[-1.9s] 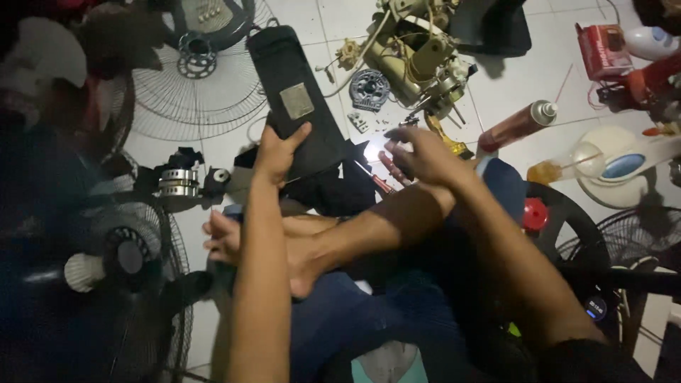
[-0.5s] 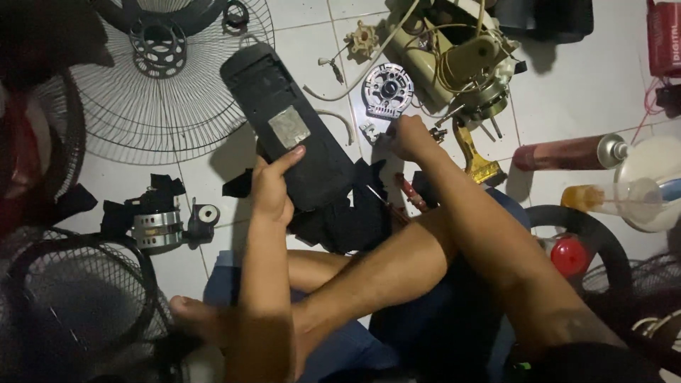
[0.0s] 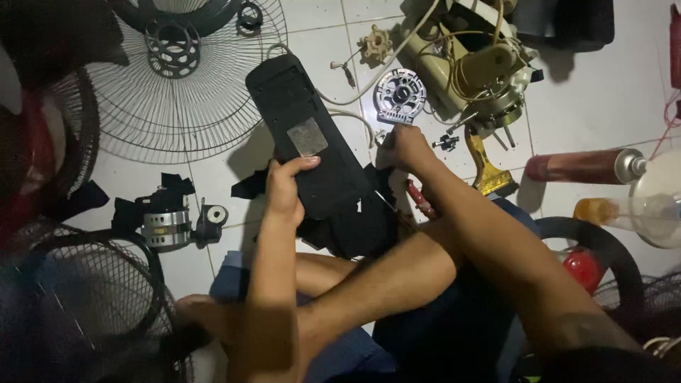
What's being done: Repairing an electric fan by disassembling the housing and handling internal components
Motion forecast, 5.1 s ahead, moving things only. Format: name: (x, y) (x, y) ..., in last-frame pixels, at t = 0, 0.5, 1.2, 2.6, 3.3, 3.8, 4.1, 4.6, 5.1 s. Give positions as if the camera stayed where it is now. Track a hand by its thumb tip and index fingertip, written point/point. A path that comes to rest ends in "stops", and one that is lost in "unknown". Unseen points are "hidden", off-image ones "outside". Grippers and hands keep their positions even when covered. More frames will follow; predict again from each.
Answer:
black plastic fan base housing: (306, 135) (307, 134) (289, 130) (298, 140) (234, 147) (254, 144) (260, 143) (255, 146) (263, 144)
left hand: (318, 160)/(307, 144) (320, 155)/(306, 137) (301, 153)/(288, 136) (311, 160)/(293, 145) (252, 168)/(241, 158) (270, 162)/(255, 155) (281, 160)/(265, 158) (269, 171)/(256, 159) (279, 162)/(264, 160)
right hand: (381, 156)/(394, 142) (385, 149)/(389, 140) (427, 140)/(432, 130) (394, 144)/(397, 139) (430, 149)/(432, 142) (392, 159)/(394, 139) (393, 146)/(389, 130) (447, 131)/(451, 126) (427, 138)/(418, 136)

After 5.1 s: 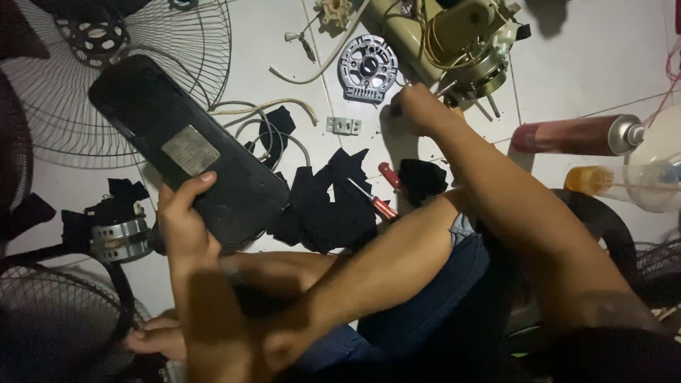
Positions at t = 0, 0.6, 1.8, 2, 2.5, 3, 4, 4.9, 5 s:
black plastic fan base housing: (189, 149) (190, 148) (203, 146) (200, 145) (200, 144) (199, 147) (200, 147) stops
small metal screws: (383, 120) (376, 109) hidden hidden hidden (362, 110) hidden hidden hidden
left hand: (212, 169)/(196, 166) (215, 168)/(197, 162) (221, 171)/(205, 161) (219, 174)/(202, 159) (220, 176)/(204, 148) (219, 171)/(200, 157) (220, 174)/(205, 167) (224, 179)/(206, 149) (222, 179)/(206, 156)
right hand: (400, 116)/(392, 114) (381, 105)/(371, 105) (370, 125)/(372, 116) (370, 128)/(371, 120) (394, 114)/(382, 110) (363, 115)/(360, 110) (379, 120)/(364, 117) (403, 110)/(415, 115) (394, 109)/(406, 112)

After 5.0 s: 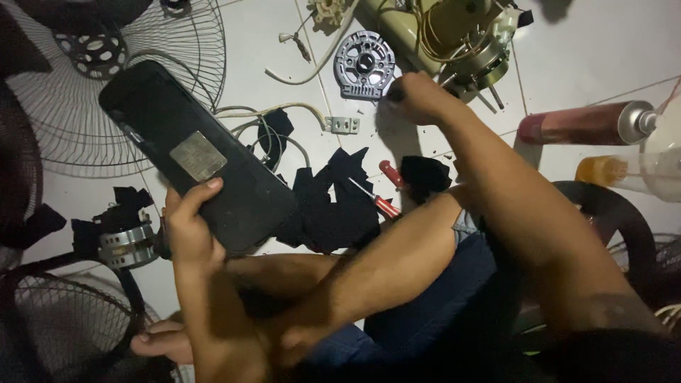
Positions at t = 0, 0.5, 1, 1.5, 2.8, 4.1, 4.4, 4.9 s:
small metal screws: hidden (370, 112) (365, 112) (380, 124) hidden hidden (380, 122) (380, 122)
left hand: (216, 185)/(200, 162) (216, 181)/(204, 158) (218, 180)/(203, 158) (216, 182)/(203, 161) (223, 178)/(205, 164) (224, 172)/(206, 163) (215, 182)/(202, 161) (223, 176)/(205, 161)
right hand: (392, 106)/(404, 107) (377, 115)/(372, 108) (376, 107)/(378, 102) (382, 119)/(378, 114) (369, 107)/(363, 102) (370, 112)/(371, 111) (403, 108)/(402, 102) (418, 123)/(408, 119)

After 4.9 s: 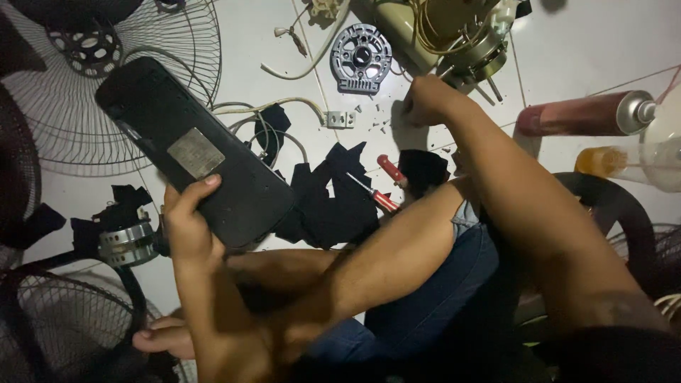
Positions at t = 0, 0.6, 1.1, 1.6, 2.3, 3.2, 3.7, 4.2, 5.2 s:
black plastic fan base housing: (194, 152) (173, 159) (175, 160) (181, 156) (184, 156) (187, 156) stops
small metal screws: (378, 117) (378, 117) (373, 126) (367, 140) hidden hidden (372, 119) stops
left hand: (218, 173)/(201, 158) (196, 181)/(180, 163) (199, 184)/(179, 164) (205, 179)/(189, 163) (206, 179)/(189, 166) (209, 183)/(196, 169) stops
right hand: (416, 117)/(405, 113) (418, 127)/(411, 121) (386, 126)/(388, 124) (374, 150)/(367, 135) (386, 111)/(380, 109) (384, 124)/(384, 119) (376, 114)/(375, 120) (382, 118)/(377, 124) (401, 111)/(397, 109)

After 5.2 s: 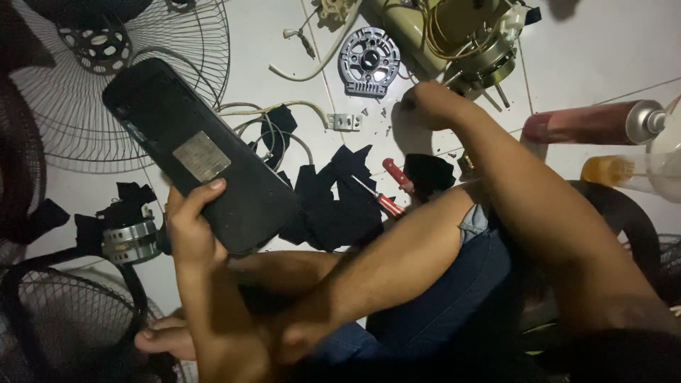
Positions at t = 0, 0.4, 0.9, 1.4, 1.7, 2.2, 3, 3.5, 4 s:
right hand: (408, 116)/(404, 113) (404, 111)/(393, 113) (398, 125)/(393, 124) (409, 122)/(406, 121) (404, 127)/(401, 126) (400, 134)/(401, 129) (391, 98)/(384, 100) (383, 108)/(383, 98) (386, 108)/(386, 93)

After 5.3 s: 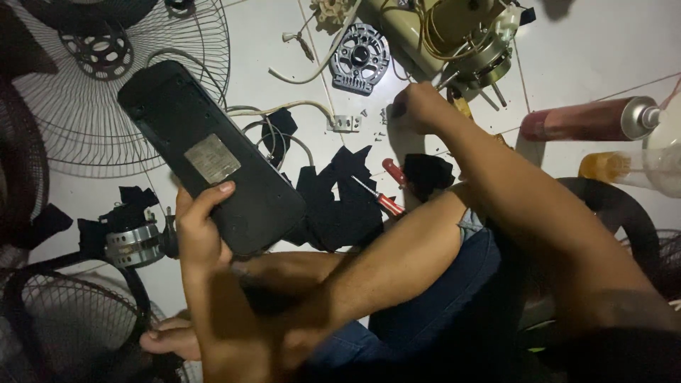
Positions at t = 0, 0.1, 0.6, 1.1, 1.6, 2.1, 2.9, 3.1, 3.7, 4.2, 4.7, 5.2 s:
black plastic fan base housing: (211, 157) (211, 158) (210, 157) (210, 159) (212, 158) (211, 157) (211, 158) (211, 158) (212, 158) (211, 158) (212, 157) (242, 164)
small metal screws: (380, 127) (380, 127) (380, 127) (380, 127) (380, 119) (380, 111) hidden hidden hidden hidden (371, 122) (358, 123)
left hand: (224, 184)/(210, 168) (229, 184)/(214, 166) (228, 186)/(211, 167) (231, 185)/(215, 166) (231, 186)/(217, 167) (230, 185)/(215, 171) (229, 187)/(215, 169) (226, 185)/(213, 169) (232, 185)/(215, 166) (232, 183)/(215, 167) (231, 182)/(216, 163) (261, 187)/(240, 170)
right hand: (401, 117)/(394, 111) (396, 119)/(390, 112) (397, 121)/(389, 114) (400, 118)/(396, 113) (385, 122)/(381, 117) (389, 119)/(385, 115) (388, 120)/(382, 120) (389, 120)/(387, 120) (386, 129)/(379, 129) (393, 123)/(390, 120) (386, 136)/(388, 138) (367, 135)/(363, 124)

